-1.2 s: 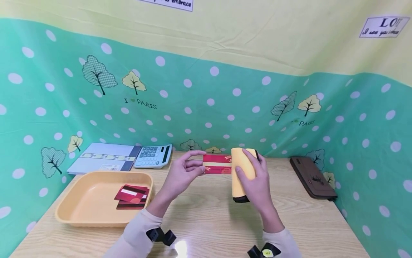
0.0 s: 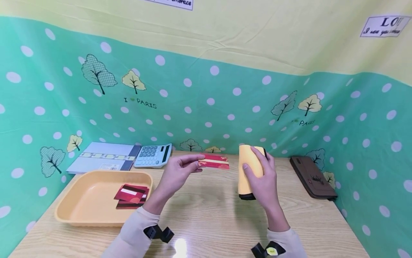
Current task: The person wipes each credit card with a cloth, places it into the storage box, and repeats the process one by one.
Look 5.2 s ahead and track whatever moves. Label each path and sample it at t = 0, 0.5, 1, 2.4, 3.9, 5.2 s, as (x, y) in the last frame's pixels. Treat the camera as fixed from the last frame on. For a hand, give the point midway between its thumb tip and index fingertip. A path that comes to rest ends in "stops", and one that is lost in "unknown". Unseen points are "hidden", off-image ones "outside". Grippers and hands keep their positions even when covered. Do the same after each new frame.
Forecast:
red credit card: (214, 162) (213, 162) (212, 162) (215, 160) (212, 166) (185, 155)
folded yellow cloth: (250, 171) (249, 170) (250, 170) (237, 175) (225, 181) (244, 173)
left hand: (199, 161) (197, 160) (196, 159) (202, 160) (210, 166) (169, 152)
right hand: (246, 157) (245, 157) (246, 157) (231, 163) (218, 169) (239, 159)

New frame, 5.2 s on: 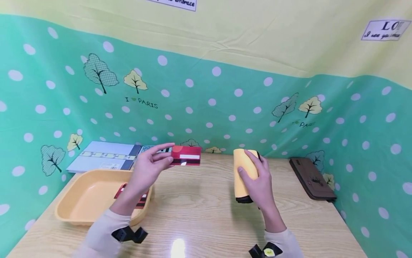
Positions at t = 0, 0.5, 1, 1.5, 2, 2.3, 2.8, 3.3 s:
red credit card: (186, 156) (157, 160) (138, 172) (131, 181) (130, 184) (132, 185) (136, 193) (136, 193)
folded yellow cloth: (245, 173) (247, 174) (247, 173) (247, 173) (247, 173) (247, 173) (251, 172) (260, 184)
left hand: (170, 152) (139, 156) (121, 167) (115, 177) (115, 181) (117, 181) (117, 181) (123, 175)
right hand: (240, 160) (242, 160) (243, 159) (242, 160) (242, 160) (242, 160) (246, 159) (256, 171)

